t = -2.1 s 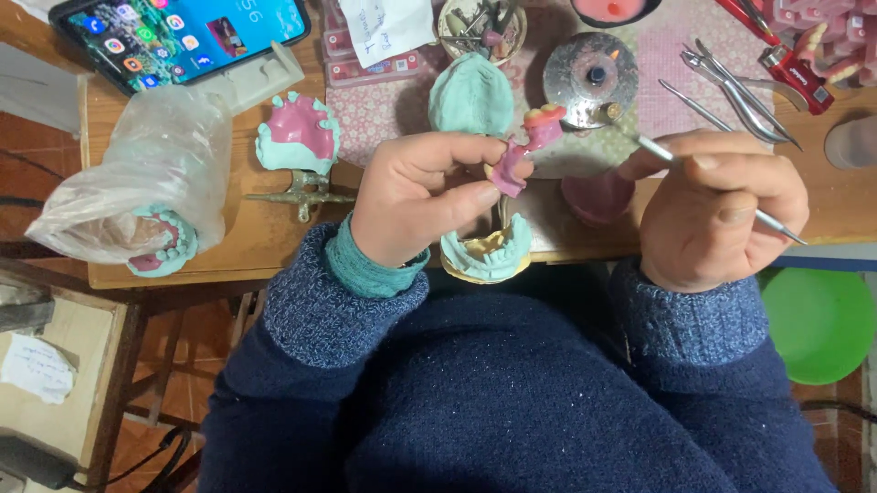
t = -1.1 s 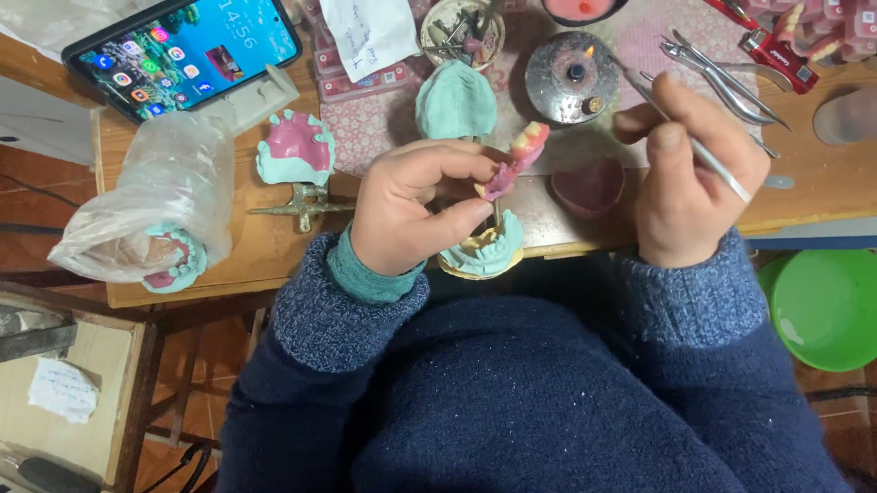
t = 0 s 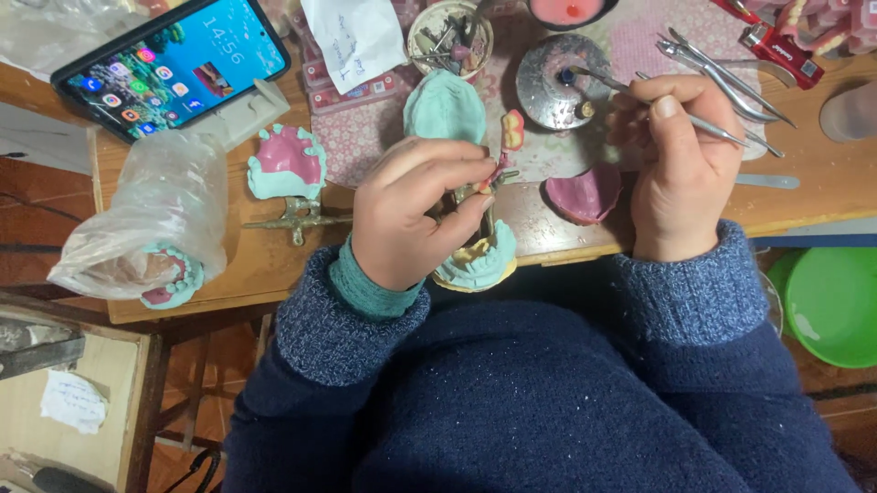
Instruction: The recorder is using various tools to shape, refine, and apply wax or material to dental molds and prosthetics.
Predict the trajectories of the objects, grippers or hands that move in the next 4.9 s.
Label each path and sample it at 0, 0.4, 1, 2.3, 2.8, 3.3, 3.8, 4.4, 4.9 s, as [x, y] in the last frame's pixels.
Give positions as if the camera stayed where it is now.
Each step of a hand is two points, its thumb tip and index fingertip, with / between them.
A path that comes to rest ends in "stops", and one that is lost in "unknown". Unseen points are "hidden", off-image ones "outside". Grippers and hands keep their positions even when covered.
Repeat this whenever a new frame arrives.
pink wax partial denture: [503, 157] [502, 160] [505, 163] [513, 172] [513, 180] [511, 176] [507, 173] [504, 173] [494, 172]
metal wax spatula: [674, 111] [661, 110] [662, 113] [662, 117] [610, 202] [613, 203] [667, 171] [657, 109] [655, 109]
left hand: [486, 194]/[483, 167] [485, 194]/[485, 167] [486, 193]/[487, 168] [490, 199]/[491, 176] [490, 219]/[493, 191] [485, 214]/[495, 186] [488, 206]/[485, 185] [483, 215]/[479, 191] [475, 210]/[476, 170]
right hand: [669, 98]/[647, 101] [681, 100]/[642, 103] [682, 100]/[647, 103] [683, 111]/[651, 112] [630, 220]/[606, 203] [625, 216]/[600, 203] [682, 178]/[652, 168] [676, 100]/[647, 102] [675, 97]/[644, 100]

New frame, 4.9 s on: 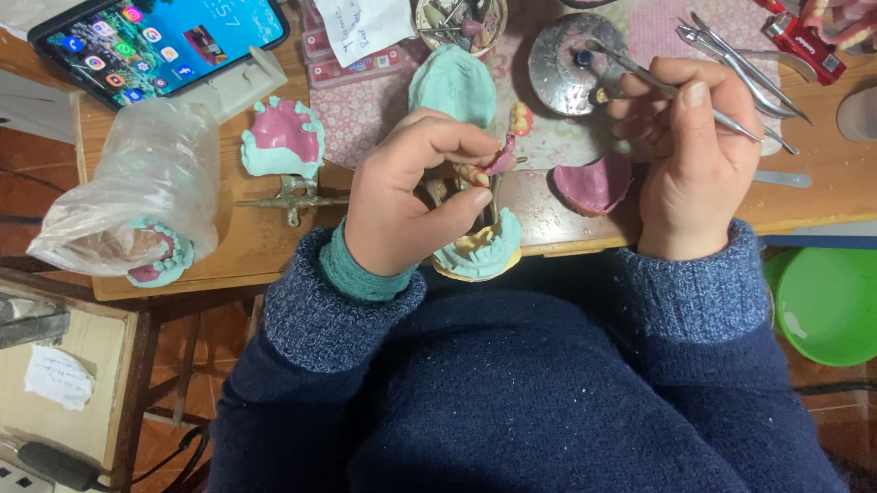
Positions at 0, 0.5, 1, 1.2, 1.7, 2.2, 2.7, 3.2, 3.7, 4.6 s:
pink wax partial denture: [504, 153] [512, 153] [519, 152] [519, 153] [521, 152] [519, 154] [517, 151] [515, 159] [515, 157] [477, 155]
metal wax spatula: [676, 93] [672, 95] [625, 180] [617, 181] [612, 182] [619, 183] [631, 183] [629, 186] [634, 183] [724, 51]
left hand: [481, 193]/[486, 150] [481, 196]/[494, 166] [489, 198]/[499, 170] [488, 196]/[501, 171] [489, 196]/[502, 171] [489, 198]/[503, 169] [487, 202]/[499, 171] [483, 203]/[499, 176] [483, 200]/[496, 173] [464, 162]/[481, 133]
right hand: [698, 81]/[664, 84] [695, 92]/[664, 90] [642, 200]/[616, 180] [630, 201]/[606, 181] [619, 200]/[598, 180] [629, 199]/[606, 180] [643, 200]/[617, 184] [644, 198]/[618, 185] [647, 194]/[621, 182] [730, 52]/[699, 45]

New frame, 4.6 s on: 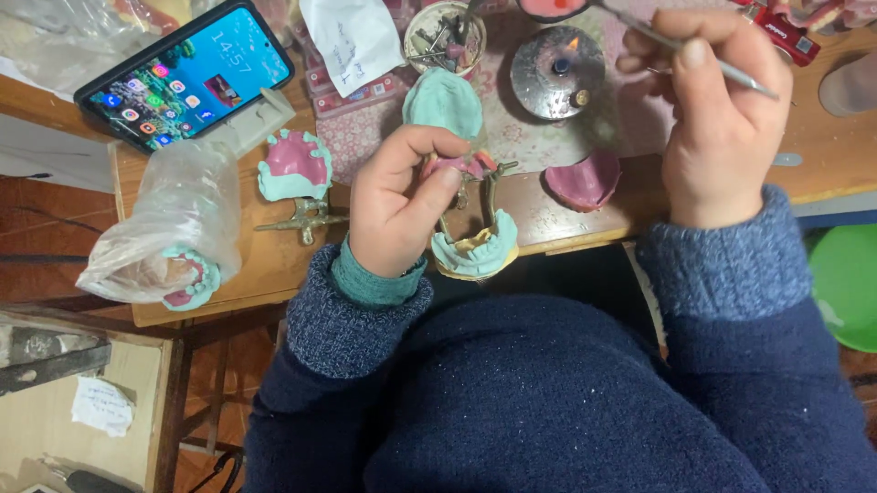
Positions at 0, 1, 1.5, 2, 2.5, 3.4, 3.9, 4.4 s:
pink wax partial denture: [462, 166] [461, 165] [480, 150] [524, 135] [515, 139] [510, 137] stops
metal wax spatula: [681, 48] [637, 93] [642, 84] [646, 88] [665, 142] [610, 167] stops
left hand: [451, 173]/[463, 145] [466, 181]/[455, 148] [480, 156]/[487, 123] [506, 151]/[511, 127] [493, 151]/[504, 127] [484, 152]/[496, 129] stops
right hand: [685, 48]/[658, 45] [646, 83]/[620, 83] [643, 79]/[633, 73] [643, 81]/[633, 78] [670, 140]/[648, 121] [601, 176]/[594, 156] [607, 174]/[600, 158] [615, 177]/[604, 163]

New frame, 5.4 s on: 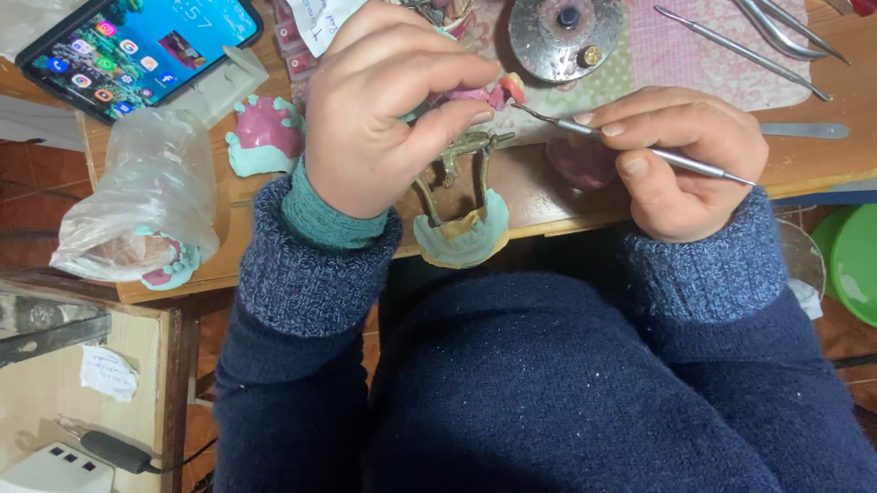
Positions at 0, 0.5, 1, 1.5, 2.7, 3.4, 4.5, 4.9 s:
pink wax partial denture: [488, 96] [488, 92] [491, 74] [496, 77] [480, 36] [526, 66] stops
metal wax spatula: [636, 144] [652, 126] outside [694, 38] [687, 43] [628, 136] stops
left hand: [472, 105]/[476, 76] [483, 104]/[477, 67] [474, 80]/[473, 51] [461, 98]/[460, 52] [454, 82]/[421, 50] [503, 114]/[469, 100] [505, 114]/[471, 96] [506, 113]/[476, 95]
right hand: [623, 151]/[619, 137] [641, 124]/[635, 113] [730, 4]/outside [711, 19]/[672, 26] [703, 36]/[673, 39] [634, 169]/[618, 127] [634, 162]/[624, 140] [639, 160]/[630, 134]

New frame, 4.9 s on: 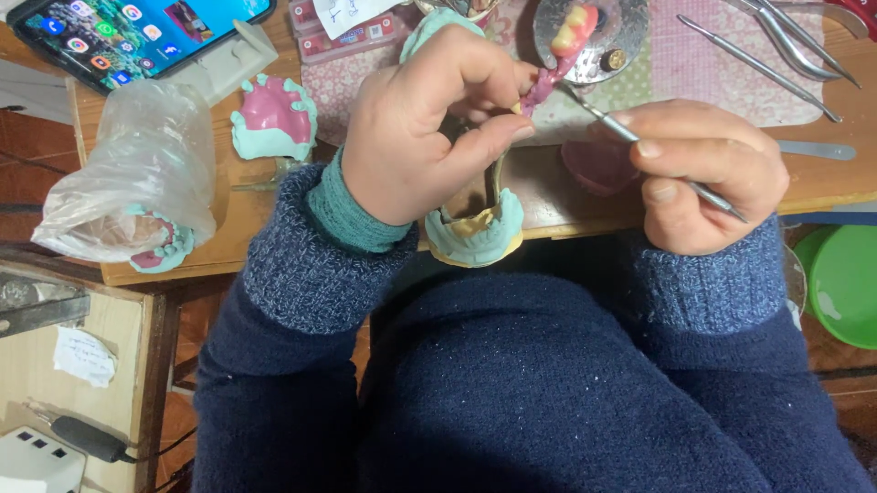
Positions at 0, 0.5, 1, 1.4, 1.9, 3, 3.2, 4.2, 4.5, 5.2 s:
pink wax partial denture: [555, 71] [556, 70] [550, 66] [552, 56] [526, 50] [528, 67] [523, 76] [537, 49] [534, 55] [533, 64]
metal wax spatula: [654, 151] [656, 139] [636, 148] [670, 152] [695, 61] [692, 66] [693, 65] [714, 102] [624, 166] [620, 164]
left hand: [525, 117]/[497, 97] [523, 118]/[516, 85] [514, 108]/[520, 81] [522, 106]/[515, 76] [507, 102]/[482, 51] [491, 110]/[455, 62] [494, 118]/[452, 74] [525, 109]/[487, 74] [521, 112]/[496, 77] [527, 118]/[490, 80]
right hand: [660, 174]/[650, 146] [655, 172]/[646, 134] [626, 163]/[619, 146] [653, 157]/[647, 138] [704, 55]/[679, 51] [693, 55]/[673, 53] [697, 54]/[674, 53] [730, 99]/[687, 60] [649, 212]/[613, 160] [634, 214]/[607, 157]

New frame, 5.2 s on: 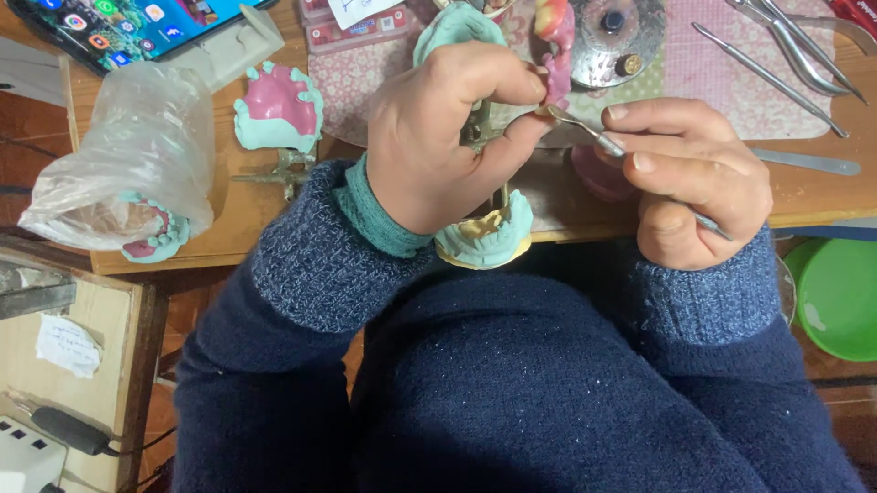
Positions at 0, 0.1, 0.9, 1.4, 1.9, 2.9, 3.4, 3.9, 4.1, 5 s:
pink wax partial denture: [559, 62] [560, 63] [563, 71] [579, 79] [566, 71] [538, 60] [533, 54] stops
metal wax spatula: [641, 167] [641, 168] [644, 172] [645, 170] [654, 172] [651, 168] [734, 71] [716, 68] [712, 67] [708, 69]
left hand: [547, 117]/[516, 76] [548, 119]/[517, 76] [543, 123]/[527, 81] [527, 114]/[540, 69] [536, 117]/[533, 81] [529, 125]/[521, 50] [529, 115]/[542, 30] [528, 98]/outside [524, 99]/outside [524, 104]/outside
right hand: [653, 218]/[628, 159] [652, 219]/[627, 160] [670, 230]/[626, 153] [676, 210]/[656, 167] [677, 218]/[655, 171] [661, 210]/[646, 164] [733, 81]/[720, 61] [714, 61]/[702, 47] [714, 61]/[698, 52] [713, 65]/[697, 56]

